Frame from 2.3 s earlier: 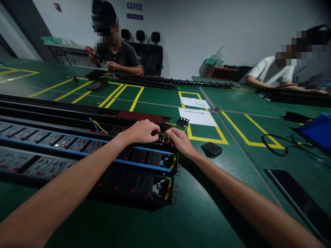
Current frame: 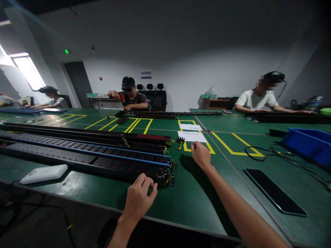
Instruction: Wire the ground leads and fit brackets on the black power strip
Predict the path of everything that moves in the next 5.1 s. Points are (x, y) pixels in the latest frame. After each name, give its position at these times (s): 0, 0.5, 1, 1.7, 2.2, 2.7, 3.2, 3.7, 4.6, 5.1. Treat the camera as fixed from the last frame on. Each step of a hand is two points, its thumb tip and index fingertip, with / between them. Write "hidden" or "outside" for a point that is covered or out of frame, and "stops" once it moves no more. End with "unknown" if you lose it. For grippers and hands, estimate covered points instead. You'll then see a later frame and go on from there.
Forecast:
left hand: (153, 183)/(152, 187) (153, 184)/(148, 193) stops
right hand: (193, 145)/(192, 146) (207, 146)/(206, 149) (196, 149)/(199, 152) (184, 147)/(185, 146) (180, 149)/(181, 151) (179, 152)/(180, 152) (183, 157)/(179, 150) stops

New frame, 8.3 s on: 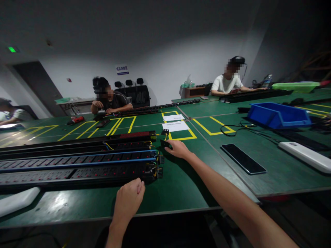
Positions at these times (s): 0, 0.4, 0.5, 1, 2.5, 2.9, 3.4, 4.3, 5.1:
left hand: (141, 183)/(136, 194) (140, 183)/(136, 194) (140, 183)/(136, 194) (141, 183)/(136, 194) (141, 185)/(138, 195) (142, 185)/(138, 196) (82, 172)/(69, 170) (79, 175)/(67, 175) (77, 178)/(66, 179)

